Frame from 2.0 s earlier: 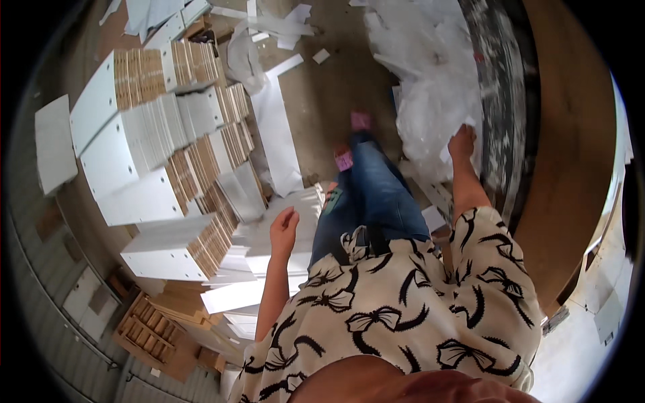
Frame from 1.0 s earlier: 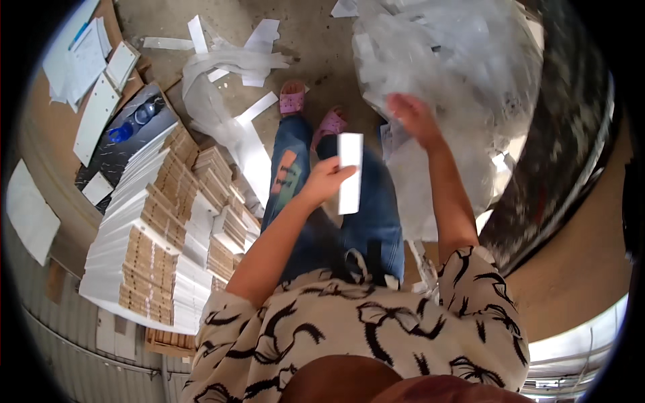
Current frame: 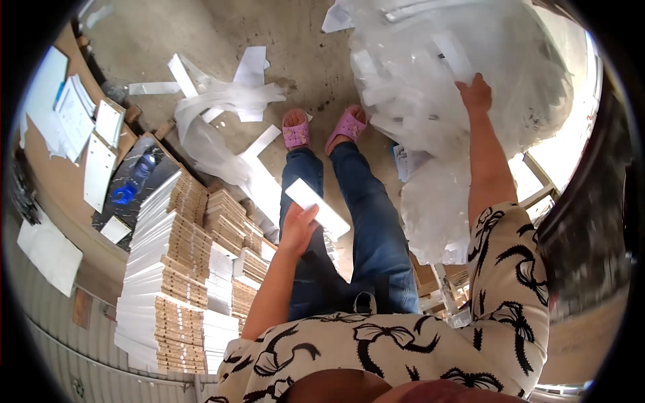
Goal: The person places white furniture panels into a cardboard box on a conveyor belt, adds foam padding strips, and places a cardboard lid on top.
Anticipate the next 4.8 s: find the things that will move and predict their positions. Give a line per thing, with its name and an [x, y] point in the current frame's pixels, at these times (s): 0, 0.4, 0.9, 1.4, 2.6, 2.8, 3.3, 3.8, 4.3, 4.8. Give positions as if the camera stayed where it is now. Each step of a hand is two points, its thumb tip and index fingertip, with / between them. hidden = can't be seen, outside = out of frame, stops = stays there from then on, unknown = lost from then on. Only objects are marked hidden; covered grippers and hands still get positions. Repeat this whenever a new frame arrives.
short white foam strip: [317, 209] [312, 220] [391, 269] [444, 311] [480, 339] [473, 344] [493, 333] [490, 320] [479, 315] [474, 303]
long white foam strip: [456, 58] [341, 231] [425, 300] [398, 340] [475, 333] [477, 327] stops
left hand: [318, 207]/[318, 197] [322, 245]/[328, 223] [423, 346]/[427, 329] [445, 359]/[449, 352] [472, 364]/[477, 362] [468, 366]/[473, 363] [482, 360]/[488, 357] [485, 351]/[490, 346] [477, 340]/[481, 335] [468, 333]/[475, 330]
right hand: [461, 86]/[477, 82] [353, 262]/[362, 224] [410, 310]/[426, 304] [385, 344]/[391, 345] [471, 336]/[477, 335] [474, 331]/[479, 329] [472, 329]/[477, 325] [466, 334]/[472, 332] [475, 341]/[478, 335] [473, 330]/[475, 327]

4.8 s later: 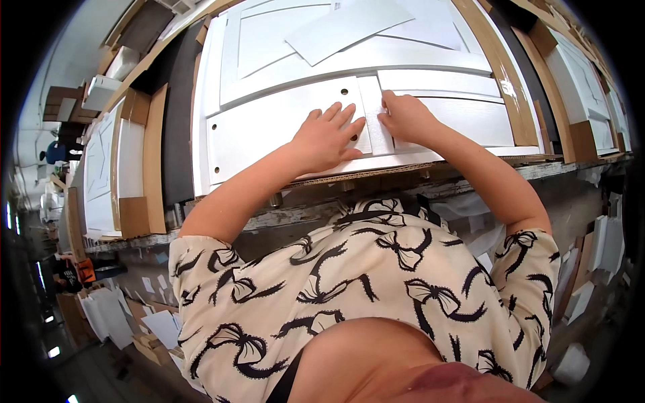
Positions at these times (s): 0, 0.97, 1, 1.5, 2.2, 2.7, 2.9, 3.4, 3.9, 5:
short white foam strip: [375, 115] [365, 105] stops
large white foam sheet: hidden hidden hidden hidden [388, 360] [388, 360] [388, 360] [388, 360] [387, 347] outside
large white foam sheet: hidden hidden hidden hidden [366, 355] [366, 355] [366, 355] [366, 355] [367, 348] outside
left hand: [357, 150]/[362, 118] [284, 216]/[282, 204] [281, 231]/[281, 221] [353, 296]/[350, 294] [348, 318]/[352, 317] [409, 298]/[416, 294] [410, 305]/[417, 301] [395, 340]/[397, 339] [391, 342]/[400, 339] [350, 397]/[351, 394]
right hand: [384, 116]/[388, 107] [387, 198]/[383, 189] [389, 205]/[385, 197] [369, 262]/[364, 259] [290, 291]/[284, 292] [334, 259]/[330, 260] [341, 292]/[337, 293] [373, 319]/[371, 319] [369, 323]/[364, 323] [335, 327]/[308, 335]

